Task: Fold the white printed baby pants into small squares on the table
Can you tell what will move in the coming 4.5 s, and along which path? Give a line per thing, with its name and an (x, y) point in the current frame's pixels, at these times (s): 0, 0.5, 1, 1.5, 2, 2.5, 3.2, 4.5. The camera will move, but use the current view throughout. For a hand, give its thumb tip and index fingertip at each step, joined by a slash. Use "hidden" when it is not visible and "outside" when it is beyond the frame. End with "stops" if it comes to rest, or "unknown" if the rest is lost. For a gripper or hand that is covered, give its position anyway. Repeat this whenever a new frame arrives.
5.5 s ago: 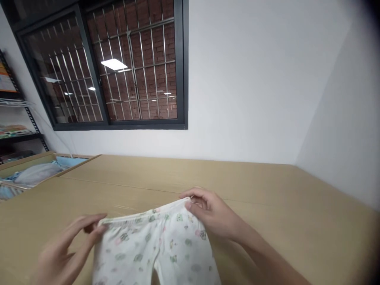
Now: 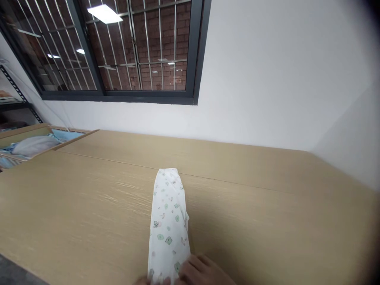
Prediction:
white printed baby pants: (169, 230) (171, 222) (174, 213) (172, 211) (173, 206) (173, 214) (171, 201) (172, 191)

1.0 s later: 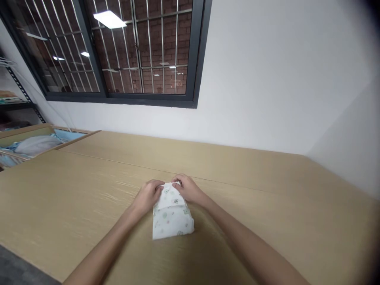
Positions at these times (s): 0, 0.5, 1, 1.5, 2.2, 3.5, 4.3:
white printed baby pants: (172, 212) (170, 210) (171, 206) (171, 213) (170, 200) (171, 191) (169, 191)
left hand: (161, 186)/(166, 187) (174, 233)/(177, 219) (171, 242)/(175, 232) unknown
right hand: (175, 184)/(172, 184) (167, 193)/(163, 186) (160, 239)/(145, 224) (163, 200)/(156, 188) (186, 217)/(181, 214) (175, 186)/(173, 181) (172, 194)/(174, 178)

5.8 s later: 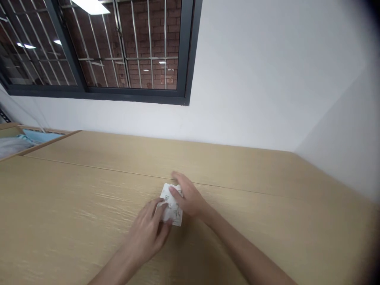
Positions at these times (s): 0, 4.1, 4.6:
white printed baby pants: (172, 204) outside (166, 221)
right hand: (172, 189)/(171, 176) (207, 252)/(186, 242) (193, 182)/(188, 182)

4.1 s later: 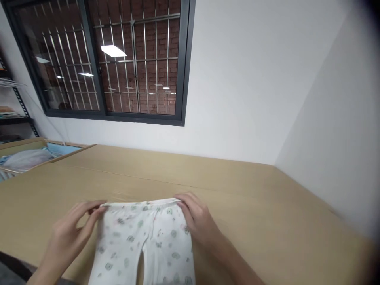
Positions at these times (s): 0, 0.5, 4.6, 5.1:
white printed baby pants: (145, 241) (163, 214) (160, 222) (163, 223)
right hand: (181, 202)/(171, 200) (185, 184)/(181, 185) (161, 205)/(160, 202) unknown

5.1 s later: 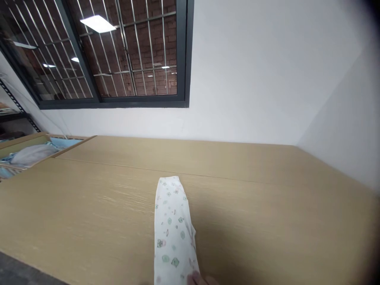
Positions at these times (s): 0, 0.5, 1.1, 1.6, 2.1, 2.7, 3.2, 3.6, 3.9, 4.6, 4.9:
white printed baby pants: (171, 223) (176, 228) (174, 213) (174, 211) (174, 213) (174, 213) (174, 210) (171, 199) (172, 195) stops

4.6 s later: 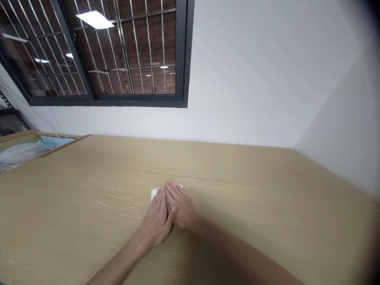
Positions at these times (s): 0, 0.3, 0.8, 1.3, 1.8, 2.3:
left hand: (174, 207)/(167, 188) (170, 211)/(161, 191) (174, 218)/(161, 190) (161, 194)/(159, 188) (167, 210)/(165, 204) (181, 229)/(177, 210)
right hand: (165, 204)/(161, 188) (169, 203)/(167, 187) (174, 211)/(172, 189) (177, 179)/(176, 177) (168, 182)/(166, 173) (167, 205)/(156, 198)

